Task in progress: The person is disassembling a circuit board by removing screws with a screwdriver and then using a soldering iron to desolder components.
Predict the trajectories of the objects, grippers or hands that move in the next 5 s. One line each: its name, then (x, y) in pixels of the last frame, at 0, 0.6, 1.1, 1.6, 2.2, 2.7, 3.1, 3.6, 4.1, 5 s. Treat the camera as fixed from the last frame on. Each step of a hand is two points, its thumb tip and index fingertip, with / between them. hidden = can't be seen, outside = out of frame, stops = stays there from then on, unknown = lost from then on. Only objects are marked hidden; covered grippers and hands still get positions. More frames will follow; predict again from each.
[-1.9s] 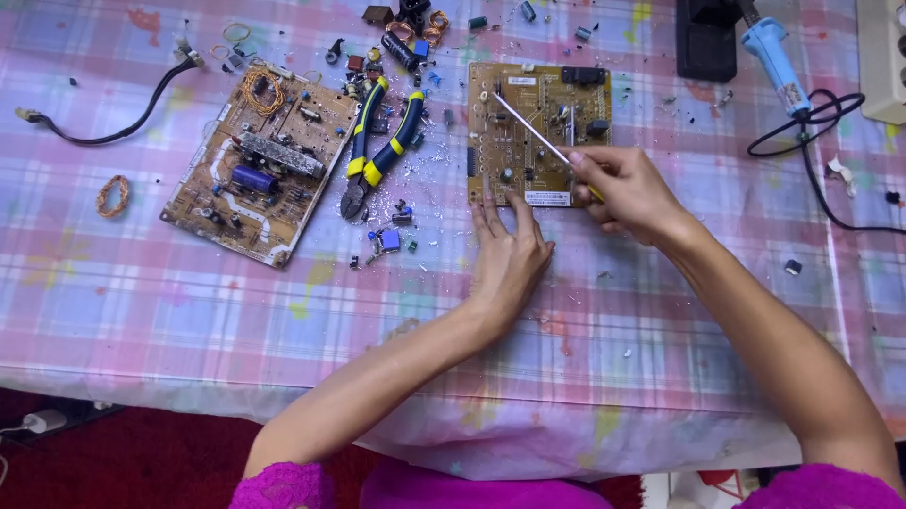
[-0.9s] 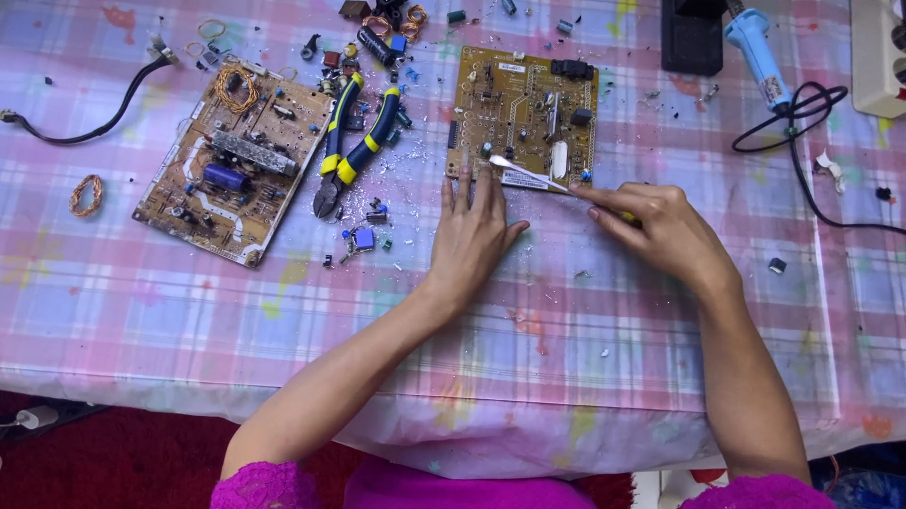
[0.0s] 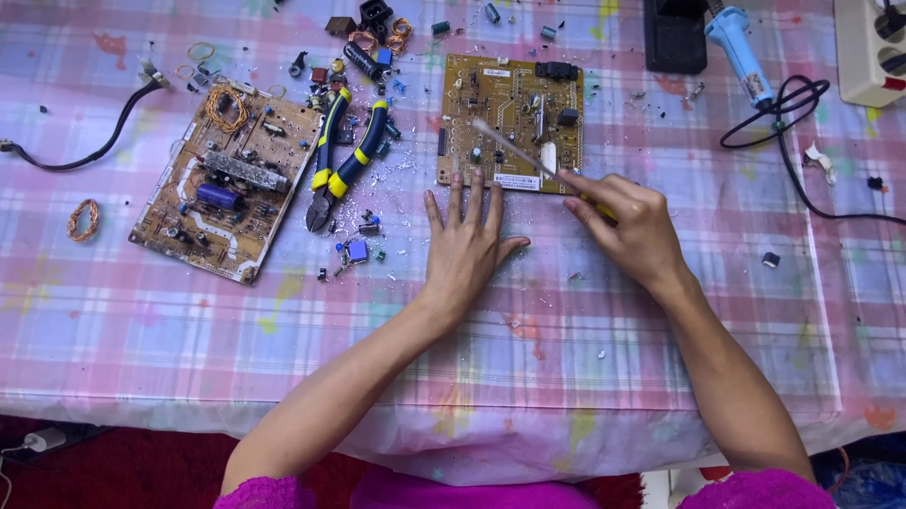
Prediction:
square green and brown circuit board: (511, 123) (510, 122) (535, 100) (554, 61) (514, 64) (513, 100) (524, 126) (515, 119) stops
yellow-handled screwdriver: (566, 185) (592, 162) (662, 137) (618, 177) (632, 172) (629, 167) (611, 186) (573, 188) stops
left hand: (534, 238)/(499, 185) (448, 184)/(450, 150) (465, 120)/(457, 90) (492, 56)/(481, 30) (458, 28)/(442, 8) (440, 133)/(416, 117) (467, 191)/(446, 179) (469, 204)/(474, 196) (474, 216)/(480, 194) (467, 227)/(481, 189)
right hand: (564, 202)/(559, 177) (576, 197)/(584, 174) (681, 154)/(645, 156) (620, 180)/(617, 172) (632, 175)/(631, 164) (629, 171)/(628, 163) (610, 197)/(600, 163) (575, 194)/(548, 171) (549, 188)/(521, 180) (552, 181)/(502, 150)

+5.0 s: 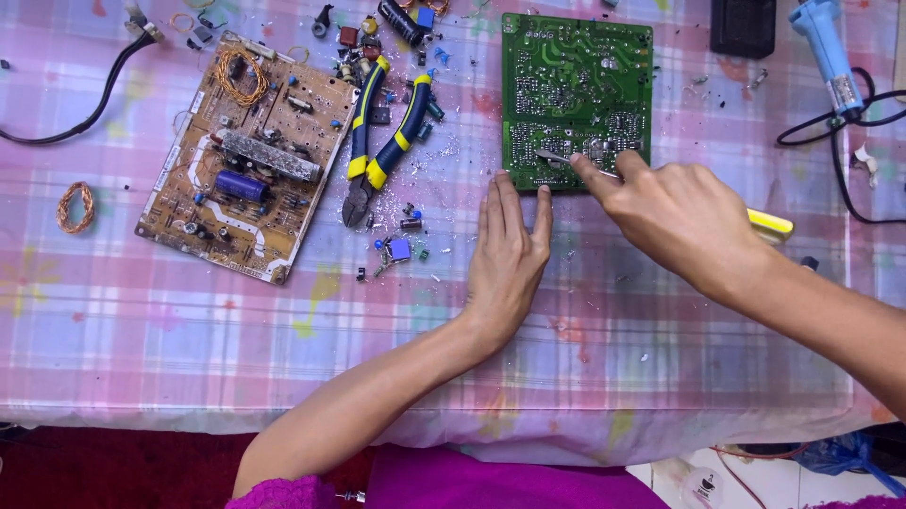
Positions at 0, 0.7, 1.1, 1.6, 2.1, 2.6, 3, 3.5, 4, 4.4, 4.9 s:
yellow-handled screwdriver: (658, 192) (651, 178) (665, 175) (655, 175) (615, 215) (505, 168) (477, 137) (491, 153) (494, 154) stops
blue soldering iron: (815, 17) (815, 17) (815, 17) (815, 17) (815, 17) (812, 18) (839, 69) (691, 161) (671, 160) stops
left hand: (523, 226)/(542, 186) (529, 182)/(503, 139) (529, 186)/(504, 145) (529, 186)/(499, 132) (633, 265)/(645, 265) (505, 168)/(469, 151) (464, 119)/(422, 101) (473, 139)/(442, 111) (481, 139)/(452, 115) (483, 142)/(454, 117) (489, 146)/(456, 123)
right hand: (635, 190)/(578, 149) (635, 164)/(578, 150) (648, 173)/(572, 145) (616, 171)/(581, 152) (610, 179)/(593, 142) (811, 67)/(873, 47) (890, 121)/(896, 103) (777, 170)/(769, 166) (749, 163)/(742, 159) (739, 157)/(739, 153) (753, 166)/(736, 165)

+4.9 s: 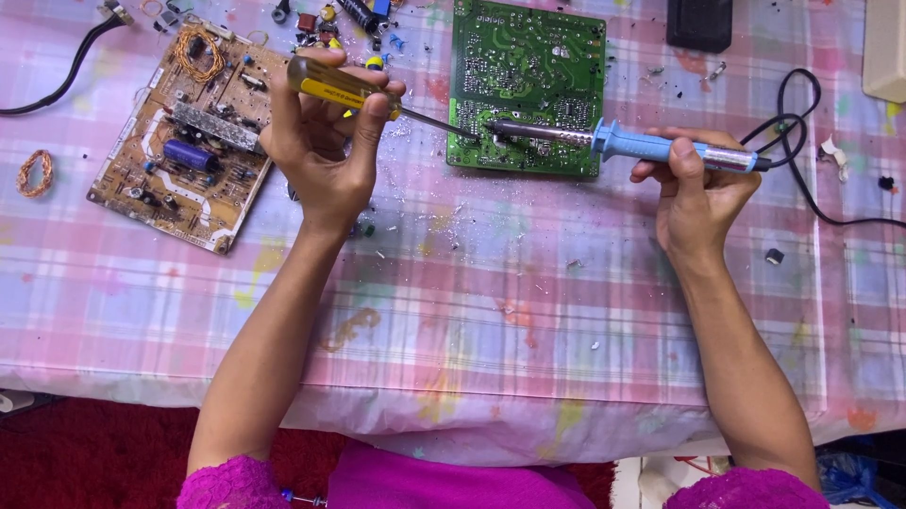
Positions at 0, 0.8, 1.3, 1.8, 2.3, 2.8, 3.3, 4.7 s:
blue soldering iron: (610, 139) (611, 140) (612, 141) (610, 139) (612, 138) (614, 134) (609, 121) (616, 95)
left hand: (381, 94)/(342, 66) (381, 96)/(345, 67) (382, 94)/(347, 68) (386, 97)/(350, 67) (384, 96)/(349, 70) (388, 103)/(352, 70) (397, 109)/(362, 75) (388, 107)/(355, 73)
right hand: (679, 137)/(669, 141) (676, 137)/(670, 142) (678, 136)/(675, 143) (678, 135)/(672, 139) (679, 129)/(673, 139) (679, 119)/(671, 130) (679, 99)/(670, 110) (684, 57)/(683, 73)

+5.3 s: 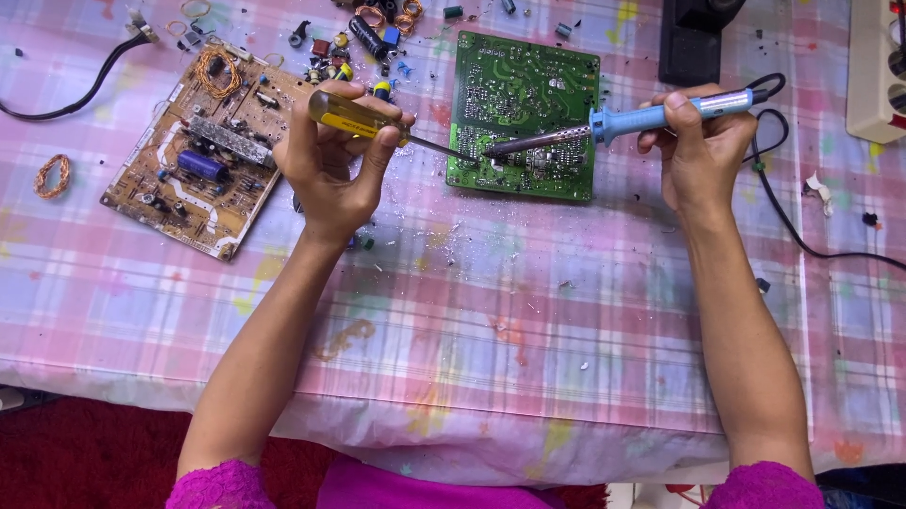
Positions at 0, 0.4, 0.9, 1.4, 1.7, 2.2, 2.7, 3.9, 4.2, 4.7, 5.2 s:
right hand: (671, 93)/(667, 109) (671, 95)/(669, 110) (666, 93)/(665, 111) (661, 112)/(658, 113) (666, 104)/(662, 110) (673, 102)/(664, 107) (670, 102)/(664, 110) (663, 113)/(663, 117) (655, 118)/(658, 107) (648, 100)/(658, 111) (652, 103)/(659, 84)

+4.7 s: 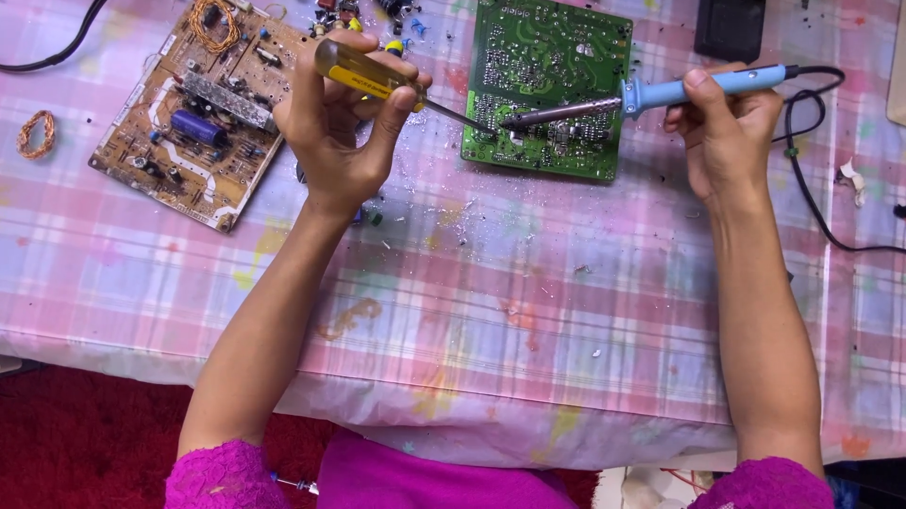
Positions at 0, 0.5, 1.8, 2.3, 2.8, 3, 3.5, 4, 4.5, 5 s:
yellow-handled screwdriver: (418, 99) (416, 99) (416, 98) (422, 103) (427, 112) (428, 112) (430, 116) (433, 123) (447, 138) (466, 161)
blue soldering iron: (637, 96) (638, 93) (635, 86) (593, 53) (569, 44) (570, 45) (568, 50) (564, 55) (602, 89) (584, 94)
left hand: (408, 88)/(374, 49) (410, 87)/(372, 50) (408, 86)/(371, 46) (427, 111)/(393, 74) (442, 127)/(409, 88) (442, 127)/(409, 88) (442, 129)/(413, 89) (448, 136)/(416, 98) (457, 150)/(433, 118) (481, 170)/(463, 147)
right hand: (687, 71)/(697, 85) (692, 75)/(701, 53) (698, 44)/(703, 54) (620, 6)/(634, 12) outside outside (590, 8)/(611, 2) (579, 8)/outside (648, 49)/(670, 53) (614, 54)/(627, 62)

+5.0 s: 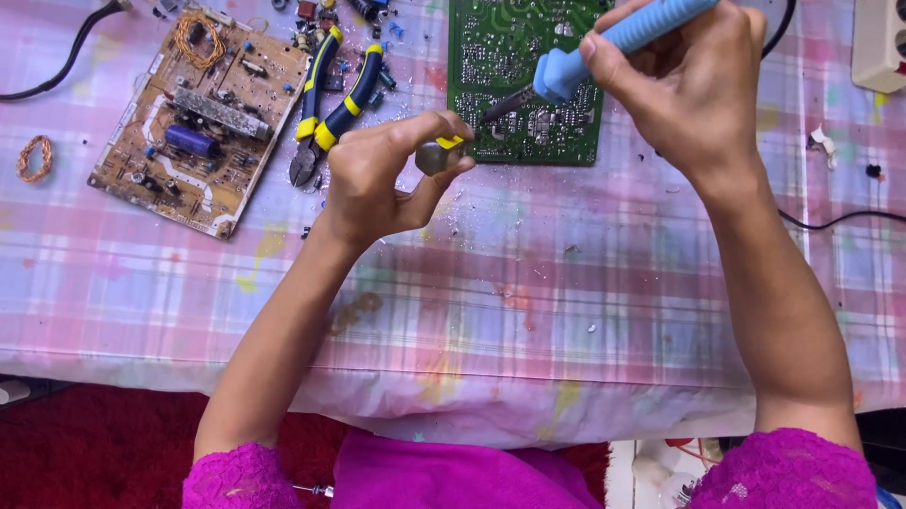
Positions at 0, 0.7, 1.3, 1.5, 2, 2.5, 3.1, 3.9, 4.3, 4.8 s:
blue soldering iron: (559, 76) (544, 65) (589, 78) (613, 102) (616, 102) (611, 108) stops
left hand: (468, 153)/(449, 132) (475, 149)/(470, 122) (449, 166)/(432, 136) (448, 160)/(428, 132) (441, 165)/(418, 135) (444, 169)/(421, 143) stops
right hand: (584, 36)/(597, 43) (562, 22)/(601, 39) (634, 37)/(646, 46) (666, 81)/(675, 93) (673, 81)/(676, 93) (667, 85)/(669, 97) stops

